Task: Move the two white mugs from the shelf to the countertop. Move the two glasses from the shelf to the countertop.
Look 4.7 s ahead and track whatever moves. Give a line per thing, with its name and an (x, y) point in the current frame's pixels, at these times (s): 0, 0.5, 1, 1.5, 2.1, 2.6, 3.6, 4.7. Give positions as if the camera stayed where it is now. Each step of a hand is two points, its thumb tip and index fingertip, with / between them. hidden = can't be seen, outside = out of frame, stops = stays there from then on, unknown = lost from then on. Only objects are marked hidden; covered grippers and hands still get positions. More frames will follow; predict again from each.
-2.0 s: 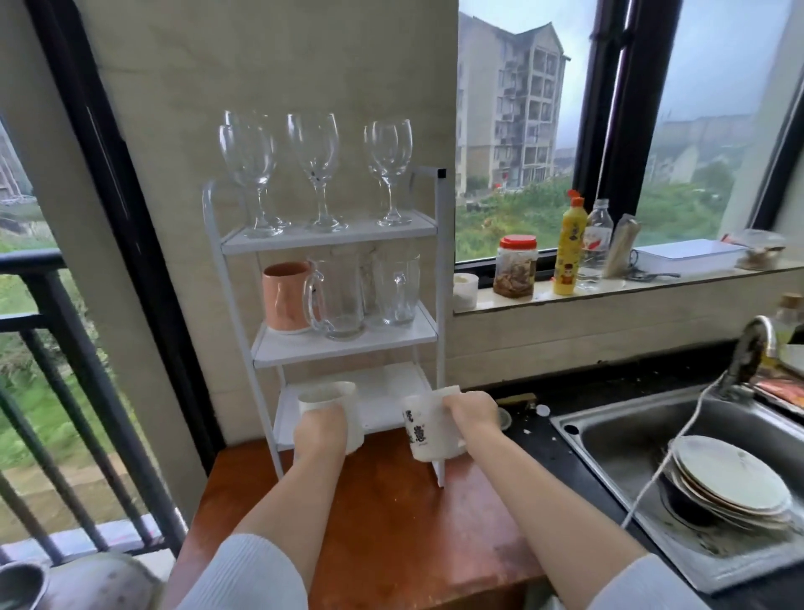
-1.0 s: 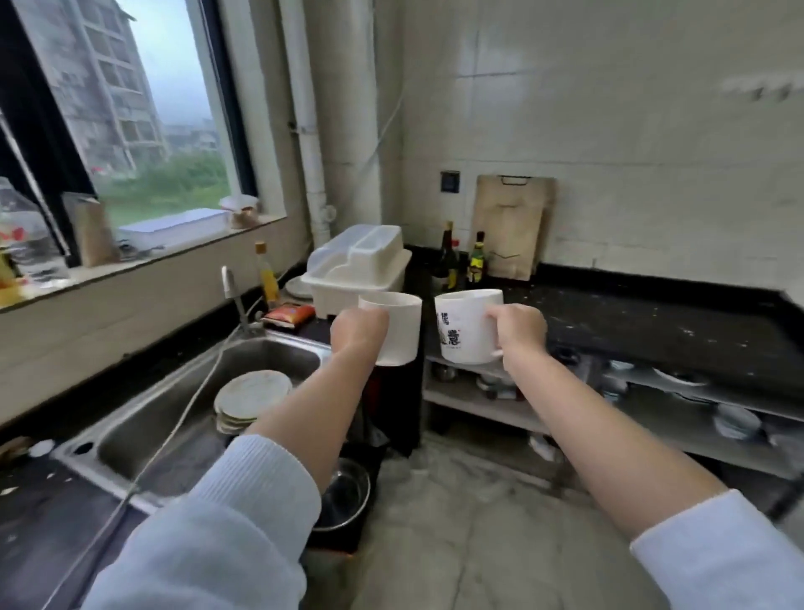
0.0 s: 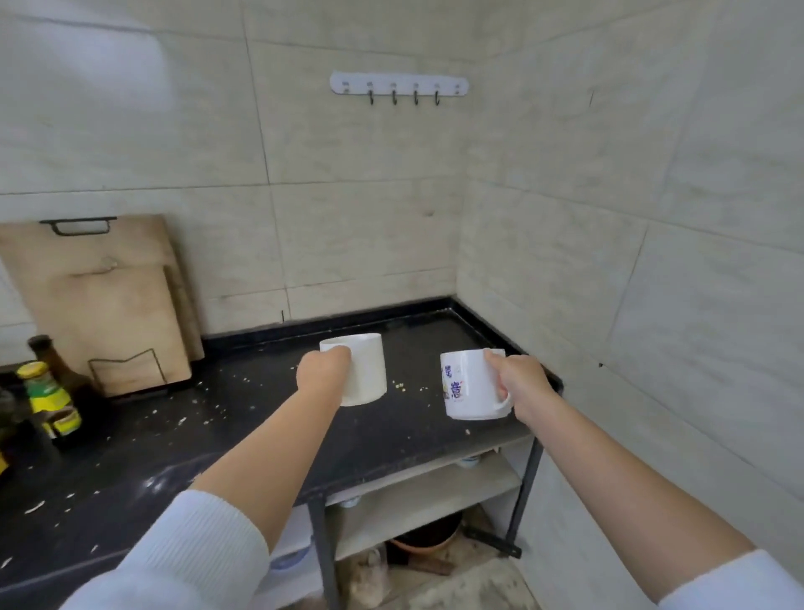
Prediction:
plain white mug: (356, 369) (397, 323) (413, 319) (412, 308) stops
white mug with printed characters: (474, 384) (465, 328) (456, 313) (450, 308) stops
left hand: (339, 360)/(335, 364) (388, 308)/(391, 303) (412, 310)/(407, 315) (415, 314)/(419, 312) (412, 316)/(415, 322) (367, 318)/(360, 318) unknown
right hand: (485, 354)/(493, 368) (476, 312)/(471, 312) (460, 308)/(457, 311) (458, 314)/(455, 311) (452, 317)/(449, 315) (404, 303)/(399, 302) unknown

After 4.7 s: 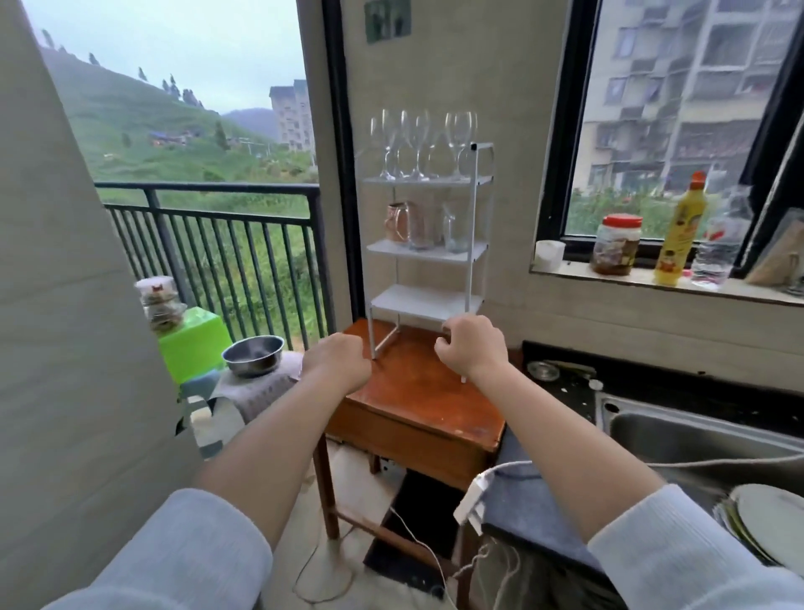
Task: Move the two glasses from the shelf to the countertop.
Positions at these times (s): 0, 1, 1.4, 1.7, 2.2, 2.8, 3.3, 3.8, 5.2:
smooth clear glass mug: (421, 226) (421, 226) (420, 227) (417, 227) (431, 268) outside hidden hidden hidden
ribbed clear glass mug: (457, 230) (457, 230) (454, 232) (450, 234) (478, 278) outside hidden hidden hidden
left hand: (357, 354)/(354, 360) (399, 216)/(400, 212) (409, 219)/(397, 225) (403, 212)/(392, 219) (418, 243)/(401, 266) outside unknown
right hand: (442, 336)/(447, 340) (433, 229)/(450, 219) (444, 224)/(444, 217) (443, 229)/(446, 220) (488, 262)/(479, 251) outside unknown

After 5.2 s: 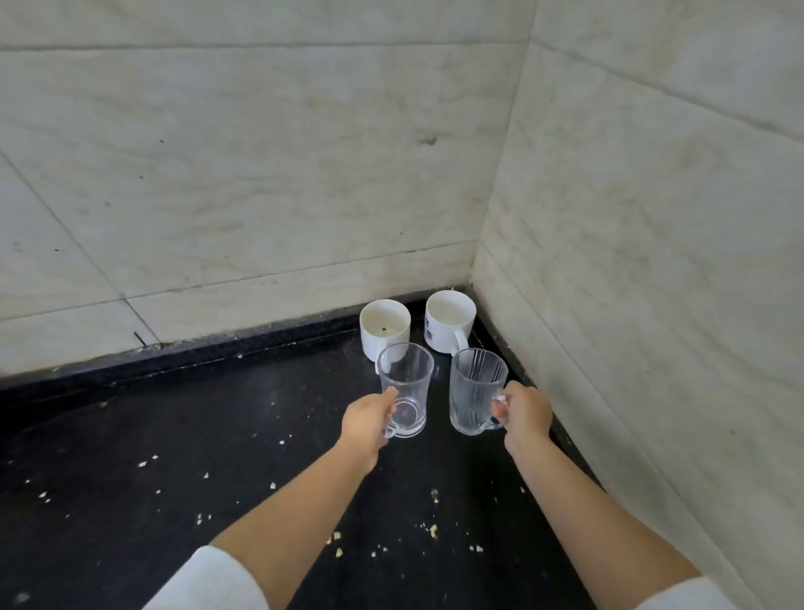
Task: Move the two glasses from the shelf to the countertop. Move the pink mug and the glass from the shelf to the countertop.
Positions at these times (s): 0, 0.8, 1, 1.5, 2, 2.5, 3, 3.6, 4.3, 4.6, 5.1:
ribbed clear glass mug: (477, 391) (481, 376) stops
left hand: (395, 392)/(395, 408) (401, 389)/(406, 405) (394, 394)/(398, 410) (229, 503)/(228, 495) unknown
right hand: (503, 396)/(501, 402) (513, 378)/(507, 384) (516, 377)/(505, 376) (331, 453)/(316, 423) unknown

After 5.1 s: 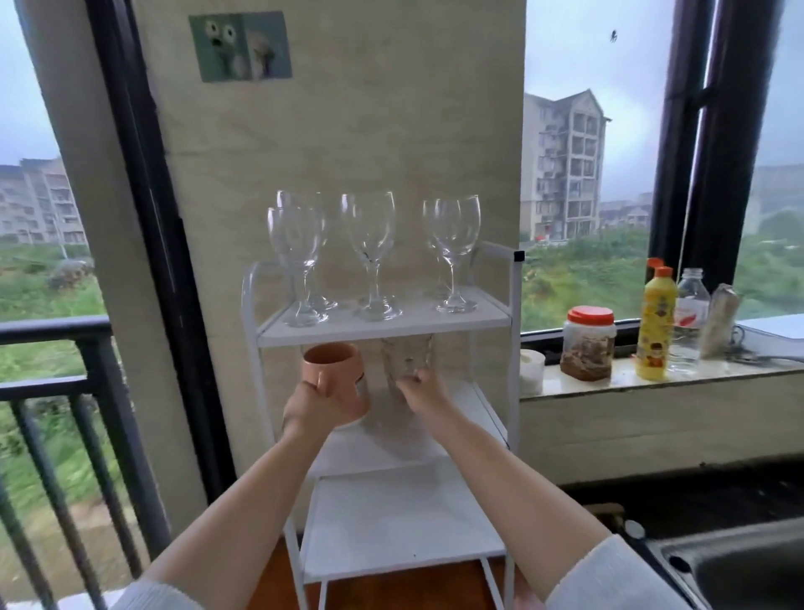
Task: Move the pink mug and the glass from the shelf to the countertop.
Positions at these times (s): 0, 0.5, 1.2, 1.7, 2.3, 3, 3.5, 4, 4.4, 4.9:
pink mug: (335, 382) (339, 397) (637, 554) outside hidden hidden hidden hidden hidden hidden
square-patterned glass mug: (407, 365) (411, 379) outside hidden hidden hidden hidden hidden hidden hidden
left hand: (338, 391)/(317, 397) (335, 396)/(339, 406) (618, 525)/(598, 541) outside unknown
right hand: (396, 380)/(398, 389) (424, 374)/(432, 400) outside unknown

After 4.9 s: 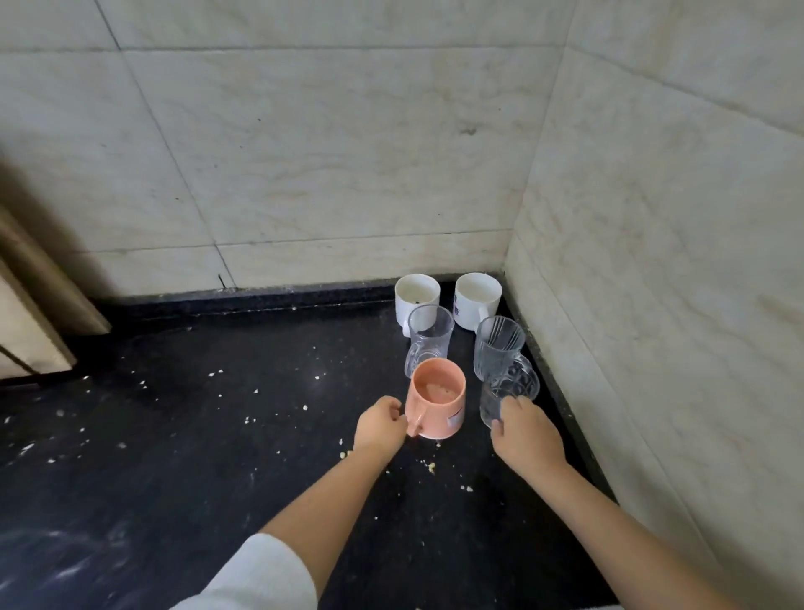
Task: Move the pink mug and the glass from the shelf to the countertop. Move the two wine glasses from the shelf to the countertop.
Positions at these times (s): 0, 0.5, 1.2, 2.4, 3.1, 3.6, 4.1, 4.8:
left hand: (401, 416)/(397, 407) outside unknown
right hand: (494, 415)/(503, 410) (111, 526)/(145, 513) unknown

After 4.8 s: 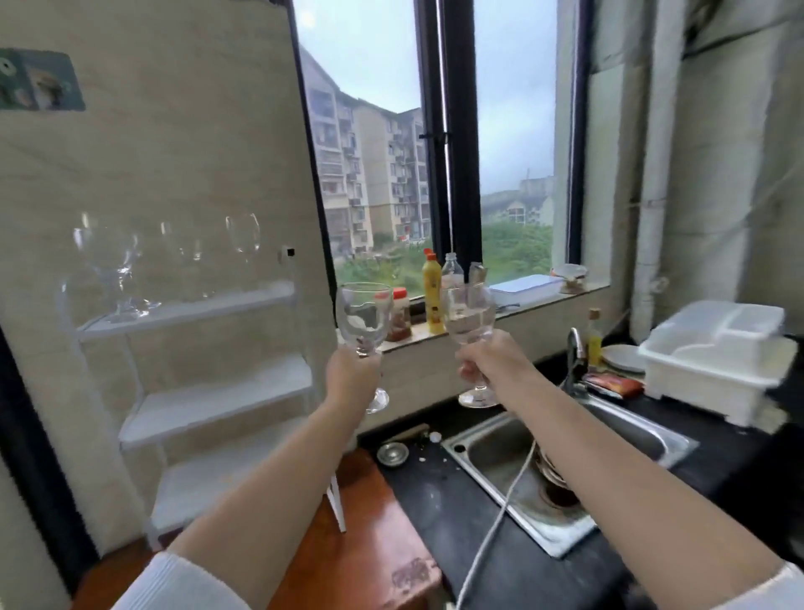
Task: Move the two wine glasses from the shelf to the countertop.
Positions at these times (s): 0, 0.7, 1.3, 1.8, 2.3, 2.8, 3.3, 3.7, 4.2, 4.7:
clear wine glass: (366, 340) outside outside outside outside outside outside outside outside hidden
clear wine glass: (471, 337) outside hidden hidden outside outside outside outside outside hidden
left hand: (372, 356)/(378, 362) outside outside outside outside outside outside outside outside outside
right hand: (455, 357)/(459, 345) outside unknown

